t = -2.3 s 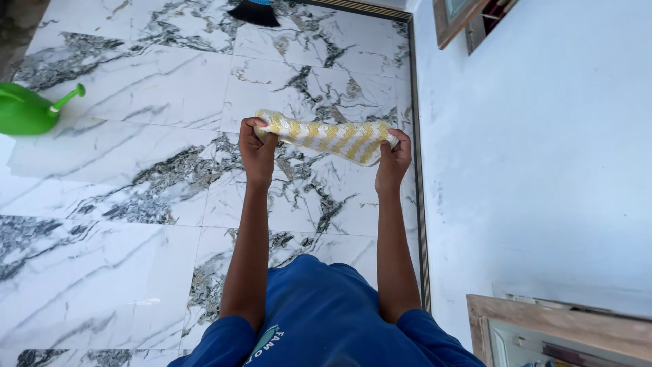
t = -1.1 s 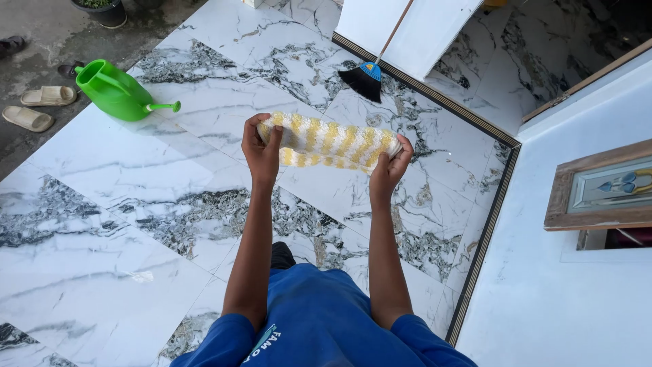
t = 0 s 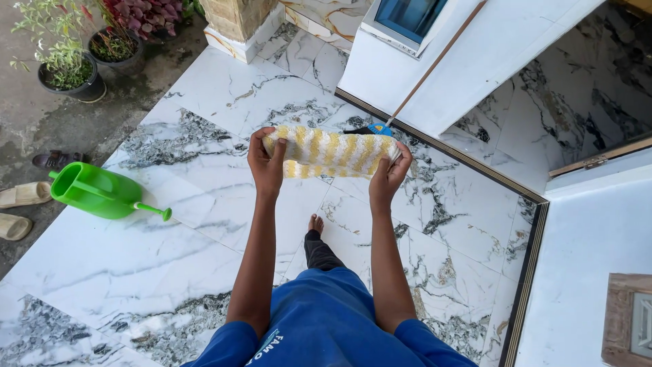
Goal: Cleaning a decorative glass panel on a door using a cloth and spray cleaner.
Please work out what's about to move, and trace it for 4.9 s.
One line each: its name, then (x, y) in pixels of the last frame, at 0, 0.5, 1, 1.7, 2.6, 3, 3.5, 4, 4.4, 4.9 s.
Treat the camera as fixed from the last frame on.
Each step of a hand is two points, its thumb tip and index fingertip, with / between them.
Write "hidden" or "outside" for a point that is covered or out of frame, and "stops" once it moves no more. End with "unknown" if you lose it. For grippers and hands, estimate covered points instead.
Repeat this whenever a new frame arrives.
yellow and white striped cloth: (330, 150) (336, 42) outside outside outside outside outside outside outside outside
left hand: (281, 140)/(275, 131) outside outside outside outside outside outside outside outside outside
right hand: (387, 155)/(398, 142) (389, 14)/outside outside outside outside outside outside outside outside outside

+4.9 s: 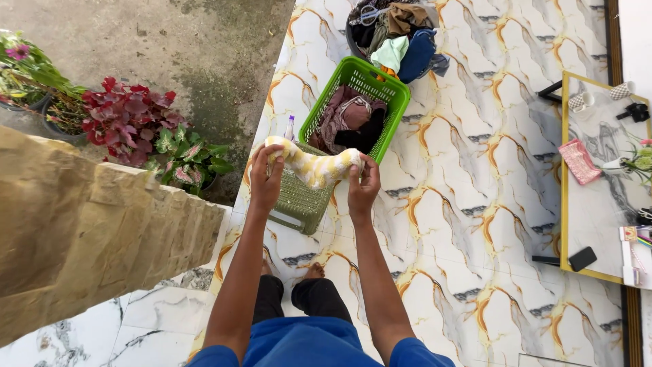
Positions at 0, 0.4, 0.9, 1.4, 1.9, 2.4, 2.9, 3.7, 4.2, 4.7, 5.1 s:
yellow and white striped cloth: (316, 168) (307, 171) (305, 180) (301, 185) stops
pink spray bottle with purple nozzle: (289, 131) (289, 131) (289, 131) (289, 131) (289, 131) (289, 131) (289, 131) (295, 130) (303, 100) (302, 115) (373, 155)
left hand: (280, 157)/(281, 148) (287, 165)/(282, 156) (281, 180)/(278, 163) (290, 148)/(286, 126) (296, 126)/(287, 97) (270, 81)/(261, 52) (275, 80)/(268, 60) (288, 112)/(294, 104) (292, 74)/(299, 63) (291, 89)/(298, 75) (381, 129)/(392, 117)
right hand: (354, 166)/(360, 155) (333, 169)/(337, 161) (336, 179)/(337, 170) (367, 151)/(367, 136) (374, 128)/(373, 106) (333, 84)/(335, 66) (317, 81)/(318, 69) (300, 118)/(295, 110) (310, 78)/(303, 66) (308, 102)/(300, 83) (392, 145)/(395, 127)

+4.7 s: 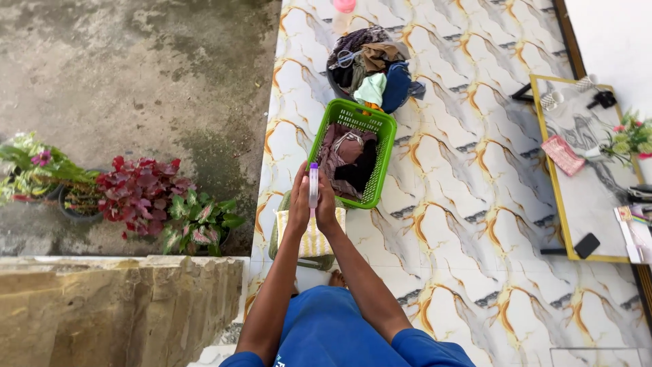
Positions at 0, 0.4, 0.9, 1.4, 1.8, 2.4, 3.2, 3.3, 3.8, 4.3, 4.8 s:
pink spray bottle with purple nozzle: (314, 190) (375, 211) (516, 298) (612, 360) outside outside outside outside outside outside outside
left hand: (305, 178)/(307, 162) (382, 195)/(389, 181) (564, 297)/(574, 293) outside outside outside outside outside outside outside outside
right hand: (320, 183)/(310, 168) (394, 207)/(393, 191) (552, 319)/(571, 301) (640, 365)/outside outside outside outside outside outside outside outside

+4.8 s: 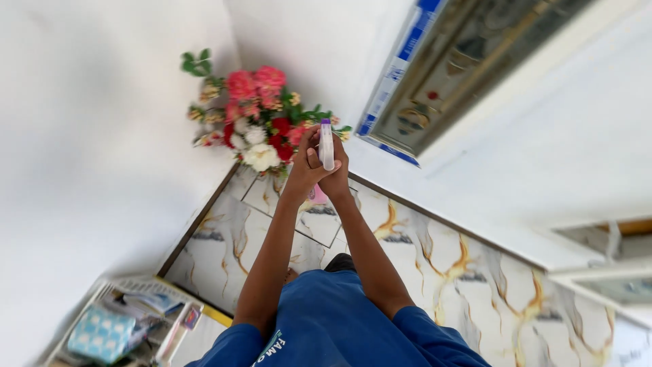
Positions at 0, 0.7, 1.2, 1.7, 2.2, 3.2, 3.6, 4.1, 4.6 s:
pink spray bottle with purple nozzle: (326, 161) (435, 164) (446, 144) (448, 140) (453, 130) (492, 82) (487, 96) (516, 215) outside
left hand: (339, 165)/(321, 126) (446, 183)/(436, 129) (461, 159)/(452, 116) (462, 152)/(446, 124) (467, 141)/(454, 96) (509, 99)/(496, 56) (500, 109)/(496, 60) (518, 228)/(543, 196) outside
right hand: (309, 150)/(318, 133) (430, 143)/(438, 137) (442, 121)/(452, 118) (444, 115)/(449, 123) (450, 106)/(459, 101) (486, 50)/(496, 56) (484, 66)/(496, 62) (526, 195)/(540, 201) outside

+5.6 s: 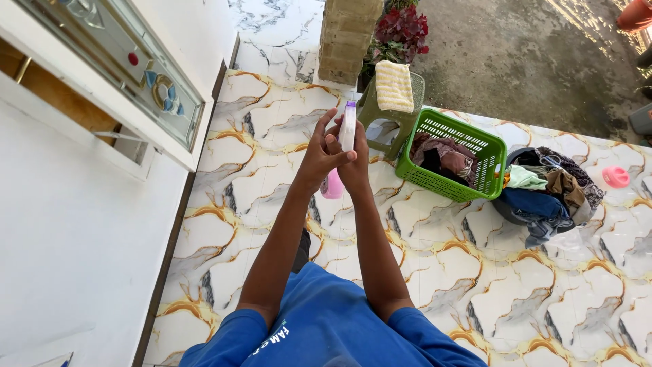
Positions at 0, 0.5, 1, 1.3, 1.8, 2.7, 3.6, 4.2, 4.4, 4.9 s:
pink spray bottle with purple nozzle: (342, 149) (354, 33) outside outside outside outside outside outside outside outside
left hand: (354, 155)/(335, 110) (363, 35)/(349, 0) outside outside outside outside outside outside outside outside
right hand: (329, 134)/(339, 118) (342, 14)/(354, 6) outside outside outside outside outside outside outside outside

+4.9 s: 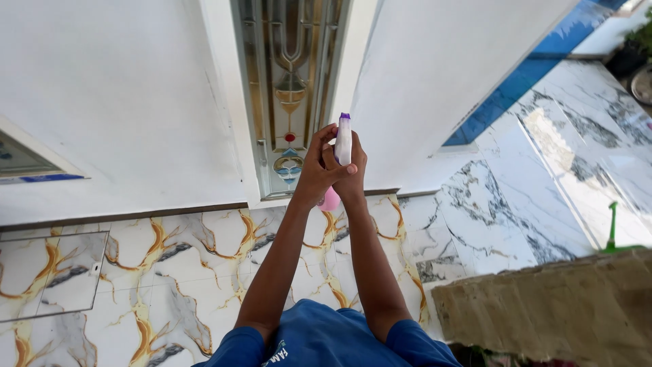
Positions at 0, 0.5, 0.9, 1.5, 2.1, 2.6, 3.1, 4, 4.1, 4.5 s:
pink spray bottle with purple nozzle: (340, 161) (452, 225) (540, 249) (603, 226) (645, 181) outside outside outside outside outside
left hand: (354, 169)/(335, 126) (463, 235)/(466, 200) (554, 258)/(559, 229) (623, 232)/(621, 207) outside outside outside outside outside outside
right hand: (328, 144)/(334, 138) (450, 209)/(461, 207) (542, 231)/(549, 233) (603, 211)/(613, 213) (648, 168)/outside outside outside outside outside outside

